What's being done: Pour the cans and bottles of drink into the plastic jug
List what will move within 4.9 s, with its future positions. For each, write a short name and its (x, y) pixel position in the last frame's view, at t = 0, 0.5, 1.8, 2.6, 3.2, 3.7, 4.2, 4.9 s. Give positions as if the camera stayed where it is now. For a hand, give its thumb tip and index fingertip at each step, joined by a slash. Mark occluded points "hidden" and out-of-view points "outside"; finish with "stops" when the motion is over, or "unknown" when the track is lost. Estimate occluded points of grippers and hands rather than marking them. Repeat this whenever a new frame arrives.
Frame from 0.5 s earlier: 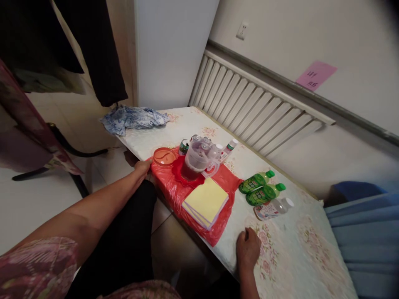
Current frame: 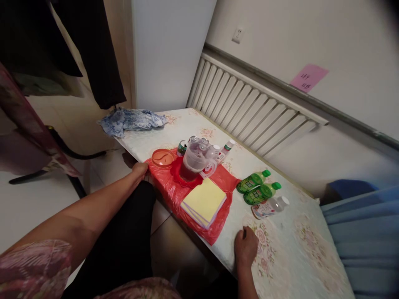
clear bottle with lemon label: (213, 154) (213, 154) (213, 154) (213, 154) (213, 154) (218, 157) (223, 159) (224, 190)
white bottle cap: (216, 148) (216, 148) (216, 148) (216, 148) (216, 148) (223, 149) (229, 151) (240, 179)
right hand: (243, 231)/(243, 227) (243, 231)/(243, 226) (245, 230)/(243, 225) (244, 229)/(243, 224) (224, 178)/(229, 173) unknown

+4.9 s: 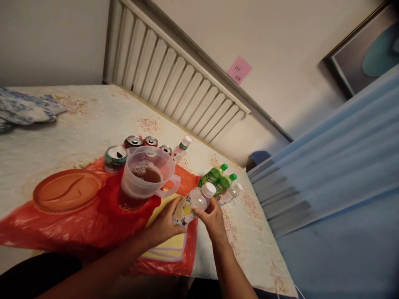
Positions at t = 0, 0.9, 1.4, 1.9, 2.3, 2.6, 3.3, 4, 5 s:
clear plastic jug: (145, 176) (145, 176) (145, 176) (145, 176) (146, 176) (156, 167) (209, 180) (208, 193) (206, 193)
clear bottle with lemon label: (192, 206) (188, 214) (185, 230) (182, 230) (178, 234) (177, 232) (162, 189) stops
white bottle cap: (209, 190) (210, 196) (177, 206) (165, 212) stops
right hand: (193, 208)/(198, 193) (208, 196)/(207, 188) (181, 197)/(176, 207) (176, 190)/(176, 193) (173, 175)/(175, 188) (184, 163)/(190, 177) (241, 163)/(248, 180) (235, 168)/(245, 183) (226, 162)/(238, 176)

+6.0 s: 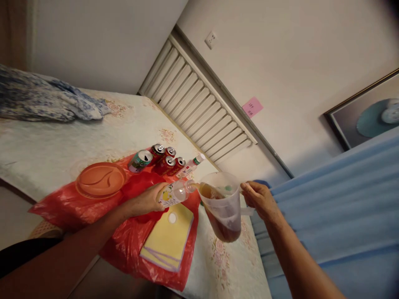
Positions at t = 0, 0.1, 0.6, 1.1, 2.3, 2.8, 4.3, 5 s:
clear plastic jug: (221, 206) (221, 206) (221, 207) (222, 208) (208, 200) (181, 180) (167, 180) (167, 180)
clear bottle with lemon label: (175, 194) (175, 194) (175, 194) (175, 194) (169, 177) (148, 158) (182, 227) (192, 225)
white bottle cap: (172, 218) (172, 218) (172, 218) (172, 218) (172, 218) (172, 218) hidden (221, 217)
left hand: (165, 207)/(172, 188) (165, 207)/(172, 188) (165, 207)/(173, 189) (165, 208)/(173, 189) (161, 194)/(164, 173) (149, 175)/(142, 157) (166, 246)/(174, 215) (177, 240)/(185, 214)
right hand: (241, 182)/(247, 196) (241, 182)/(247, 196) (240, 183)/(247, 196) (239, 183)/(246, 196) (240, 190)/(240, 204) (211, 181)/(210, 192) unknown

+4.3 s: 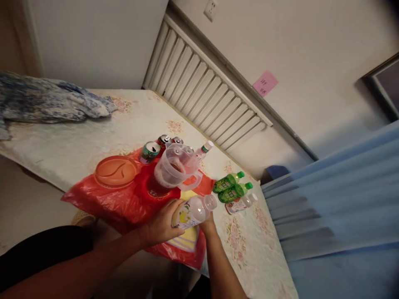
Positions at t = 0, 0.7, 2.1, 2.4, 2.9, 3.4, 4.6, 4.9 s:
clear bottle with lemon label: (193, 212) (206, 210) (203, 208) (203, 207) (203, 203) (213, 210) (273, 232) (268, 222)
white bottle cap: hidden (230, 201) (224, 202) (223, 201) (218, 194) (222, 204) (278, 225) (272, 214)
left hand: (179, 229)/(185, 201) (190, 223)/(196, 201) (189, 222)/(197, 199) (189, 222)/(197, 199) (191, 220)/(196, 197) (193, 225)/(199, 202) (173, 217)/(175, 214) (173, 217)/(175, 214)

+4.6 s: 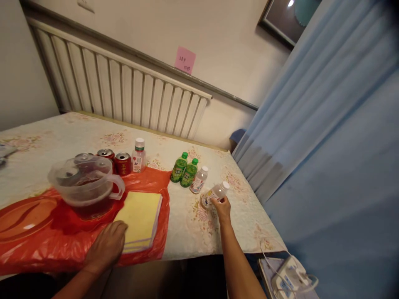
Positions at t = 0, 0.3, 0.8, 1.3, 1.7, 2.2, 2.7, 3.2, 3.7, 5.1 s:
clear bottle with lemon label: (214, 195) (213, 188) (211, 186) (211, 186) (211, 186) (209, 187) (203, 184) stops
white bottle cap: (225, 186) (220, 179) (217, 176) stops
clear bottle with green neck band and pink label: (138, 156) (138, 156) (138, 156) (138, 156) (138, 156) (138, 156) (138, 156) (138, 156) (136, 157) (139, 211)
left hand: (122, 232)/(127, 228) (122, 232)/(127, 228) (122, 232)/(126, 228) (122, 234)/(126, 228) (122, 234)/(126, 228) (121, 233)/(127, 229) (120, 234)/(127, 234) (132, 223)/(137, 222) (126, 227)/(132, 223) (126, 235)/(132, 206)
right hand: (212, 198)/(216, 196) (210, 192)/(214, 189) (205, 195)/(209, 191) (204, 196)/(208, 193) (204, 196)/(208, 192) (204, 197)/(208, 193) (205, 210)/(209, 206) (164, 178)/(167, 174) (134, 148)/(134, 139) (120, 193)/(119, 189)

